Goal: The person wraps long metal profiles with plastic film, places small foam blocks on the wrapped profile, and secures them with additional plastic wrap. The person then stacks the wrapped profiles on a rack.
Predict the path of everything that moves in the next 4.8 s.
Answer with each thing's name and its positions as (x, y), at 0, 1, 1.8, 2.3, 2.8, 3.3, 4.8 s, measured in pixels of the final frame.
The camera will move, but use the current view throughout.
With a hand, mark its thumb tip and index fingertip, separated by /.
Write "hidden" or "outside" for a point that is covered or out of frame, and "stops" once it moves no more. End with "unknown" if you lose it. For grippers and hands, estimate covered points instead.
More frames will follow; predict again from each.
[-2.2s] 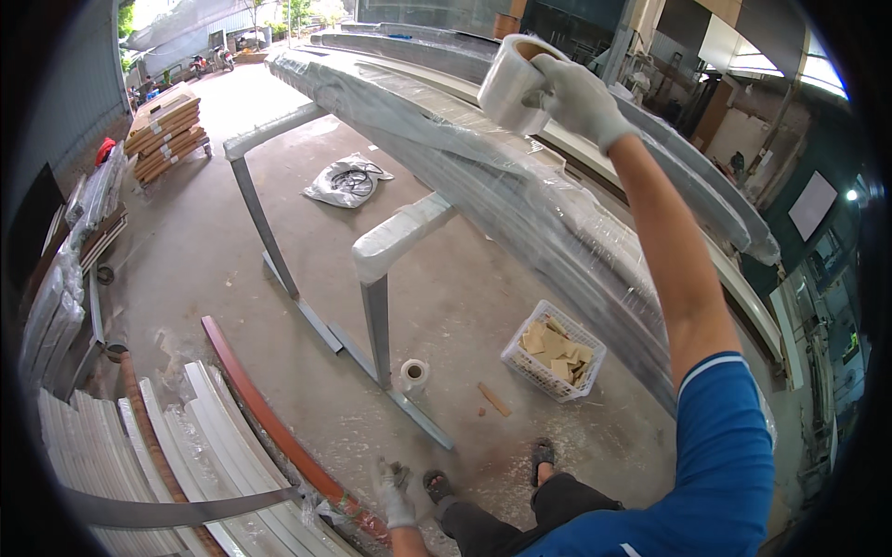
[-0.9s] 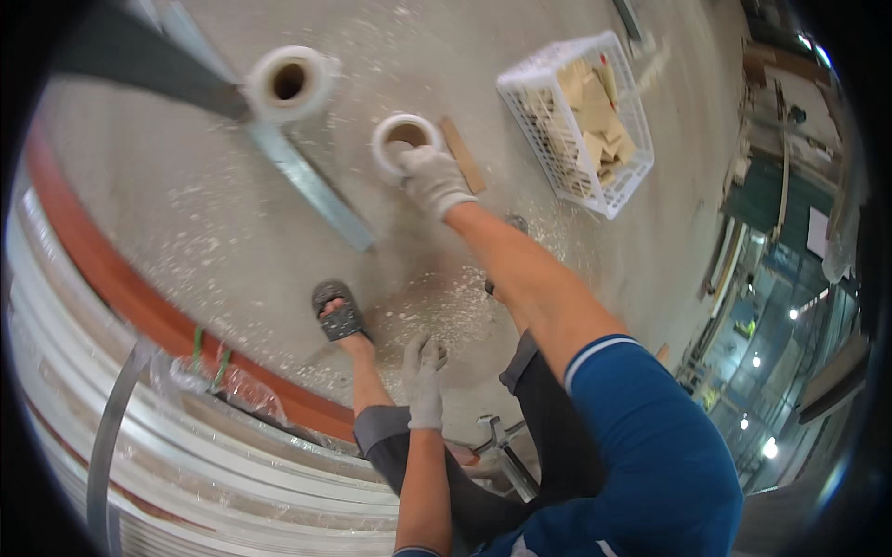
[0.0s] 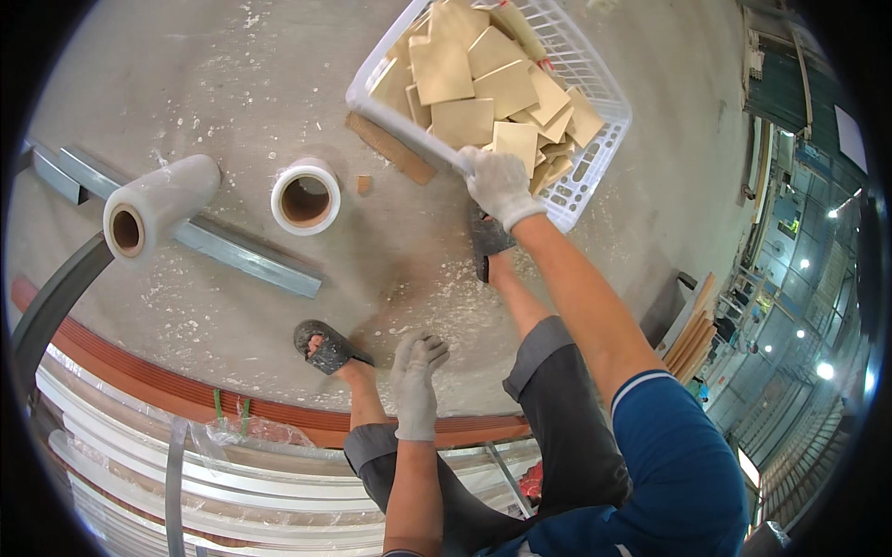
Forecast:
thick stack of beige foam blocks: hidden hidden (411, 340) (413, 340) (401, 318) (409, 335) (399, 352)
left hand: (415, 344)/(422, 332) (410, 325)/(419, 312) (404, 344)/(392, 317) (406, 346)/(395, 322) (397, 337)/(386, 309) (407, 348)/(387, 320) (419, 364)/(392, 320)
right hand: (463, 171)/(468, 162) (469, 139)/(457, 108) (488, 171)/(530, 138) (510, 106)/(480, 81) (442, 289)/(456, 186) (527, 161)/(521, 158) (453, 401)/(424, 295)

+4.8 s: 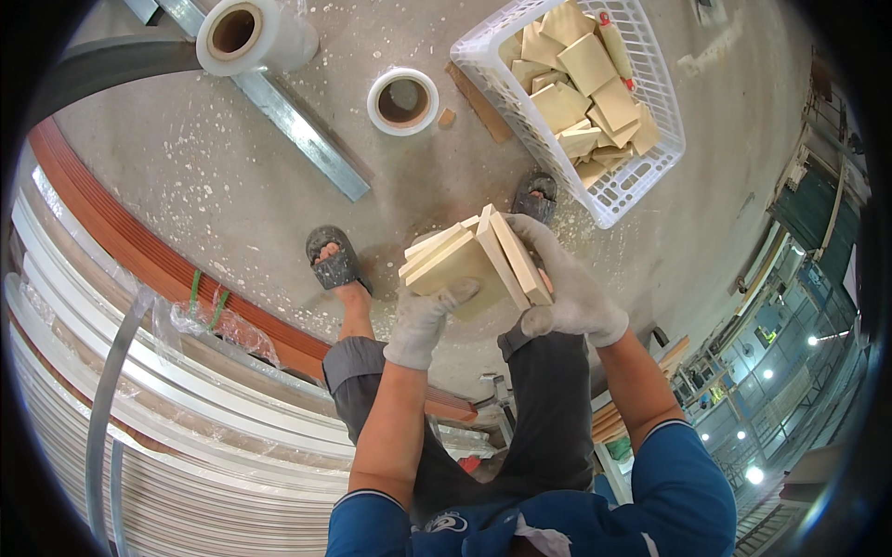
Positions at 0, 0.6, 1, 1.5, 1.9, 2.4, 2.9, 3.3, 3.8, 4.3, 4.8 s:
thick stack of beige foam blocks: (457, 267) (455, 281) (453, 256) (434, 259) (446, 255) (449, 255) (448, 258) (450, 260) stops
left hand: (471, 287)/(449, 240) (437, 287)/(458, 243) (431, 281)/(431, 235) (427, 285)/(415, 249) (446, 285)/(428, 244) (451, 283)/(430, 242) (450, 289)/(430, 247) (452, 289)/(431, 248) (458, 286)/(437, 245) stops
right hand: (504, 327)/(506, 220) (508, 339)/(482, 297) (450, 309)/(502, 223) (569, 87)/(604, 49) (603, 113)/(632, 69) (606, 133)/(639, 118) (626, 128)/(627, 114) (613, 131)/(639, 108) (616, 117)/(631, 103) (612, 110)/(623, 83) (593, 87)/(614, 72)

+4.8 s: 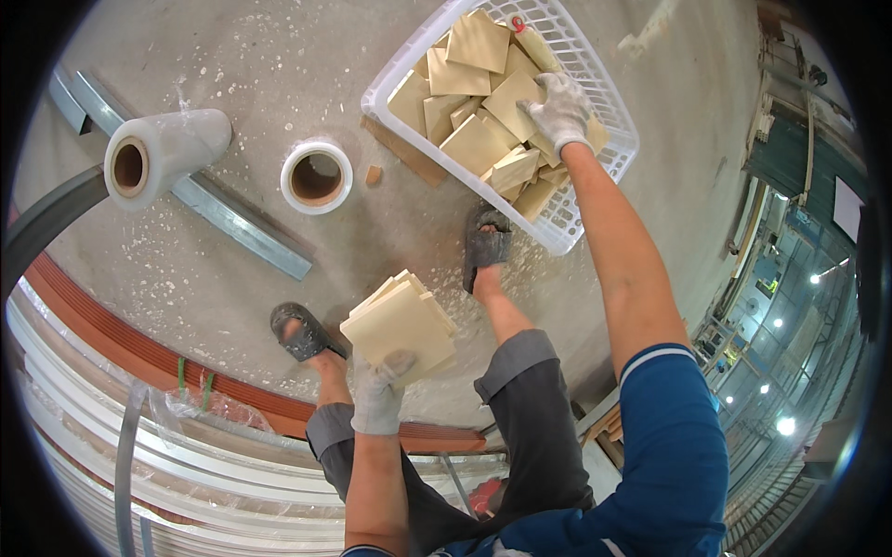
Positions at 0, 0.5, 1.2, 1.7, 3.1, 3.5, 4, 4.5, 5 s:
thick stack of beige foam blocks: (399, 327) (398, 326) (391, 305) (403, 332) (398, 340) (339, 495) hidden hidden hidden
small stack of beige foam blocks: hidden hidden hidden hidden (590, 236) outside hidden hidden hidden
left hand: (407, 359)/(381, 320) (405, 357)/(383, 318) (404, 347)/(380, 290) (389, 366)/(374, 313) (391, 374)/(367, 311) (324, 529)/(303, 463) unknown
right hand: (524, 102)/(545, 79) (541, 128)/(550, 98) (461, 295)/(463, 228) (504, 201)/(519, 158) (585, 262)/(599, 214) outside unknown

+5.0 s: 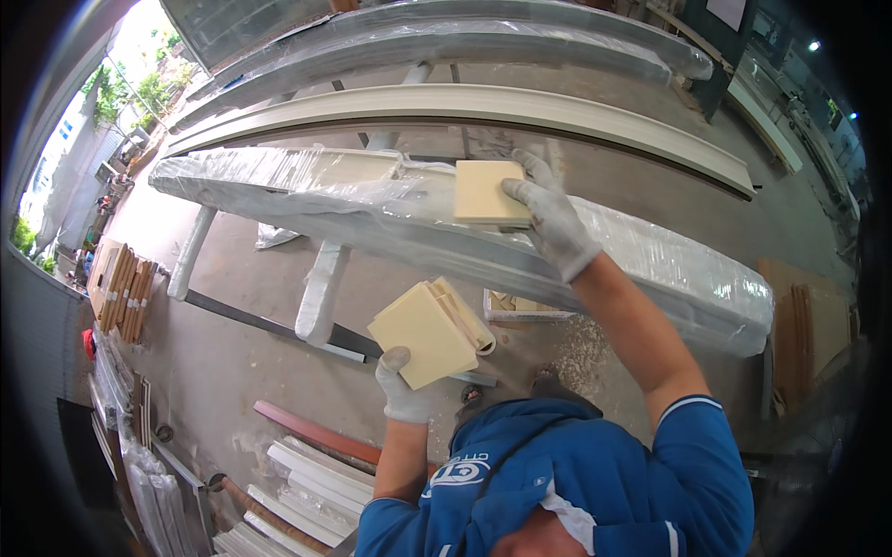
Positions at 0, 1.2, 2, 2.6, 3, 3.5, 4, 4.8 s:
thick stack of beige foam blocks: (429, 334) (390, 329) (441, 332) (495, 319) (493, 314) (492, 311) (547, 300) (525, 315)
small stack of beige foam blocks: (492, 194) (457, 192) stops
small stack of beige foam blocks: hidden hidden hidden hidden (596, 243) (577, 224) stops
left hand: (399, 352)/(411, 311) (349, 339)/(395, 292) (396, 343)/(436, 300) (424, 331)/(487, 288) (454, 320)/(479, 290) (438, 319)/(483, 278) (498, 295)/(538, 282) (490, 307)/(512, 291)
right hand: (507, 179)/(511, 157) (440, 391)/(415, 255) (539, 238)/(513, 151) (518, 382)/(514, 253) (590, 295)/(588, 183) (552, 344)/(537, 211) (549, 351)/(573, 226) (637, 279)/(631, 207)

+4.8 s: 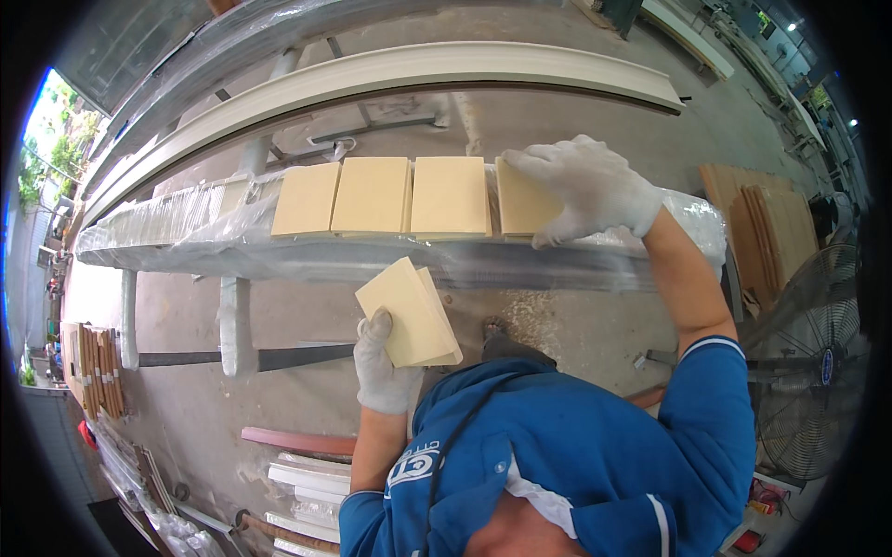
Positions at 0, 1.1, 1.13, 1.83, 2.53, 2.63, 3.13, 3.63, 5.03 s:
thick stack of beige foam blocks: (410, 315) (596, 250) (615, 228) (597, 208) (585, 202) (586, 203) (584, 218) stops
left hand: (372, 315)/(397, 286) (575, 317)/(570, 282) (588, 325)/(574, 283) (545, 285)/(510, 235) (497, 293)/(463, 248) (479, 289)/(443, 246) (327, 198)/(331, 180) (332, 212)/(324, 190) (421, 420)/(429, 417)
right hand: (542, 240)/(517, 156) (579, 308)/(605, 169) (593, 288)/(617, 152) (615, 248)/(587, 166) (590, 241)/(560, 165) (588, 251)/(561, 163) (466, 210)/(445, 133) (408, 249)/(391, 185) (378, 332)/(382, 320)

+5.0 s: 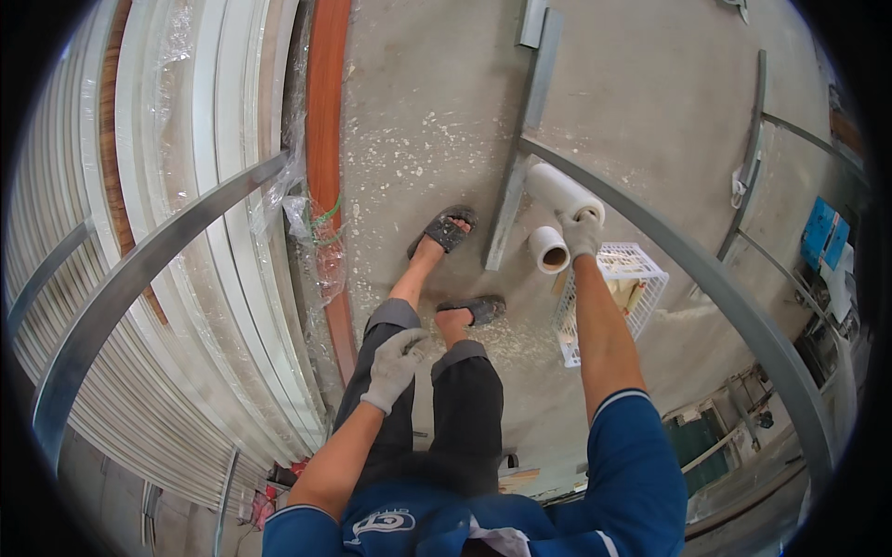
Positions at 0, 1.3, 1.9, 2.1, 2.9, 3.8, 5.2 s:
long roll of plastic film: (563, 195) outside outside outside (555, 556) (545, 536) (665, 474)
left hand: (427, 343)/(425, 334) outside outside outside outside (557, 549)/(591, 502) (678, 505)/(686, 486)
right hand: (559, 212)/(573, 221) outside outside outside outside outside/(541, 545) (640, 489)/(644, 480)

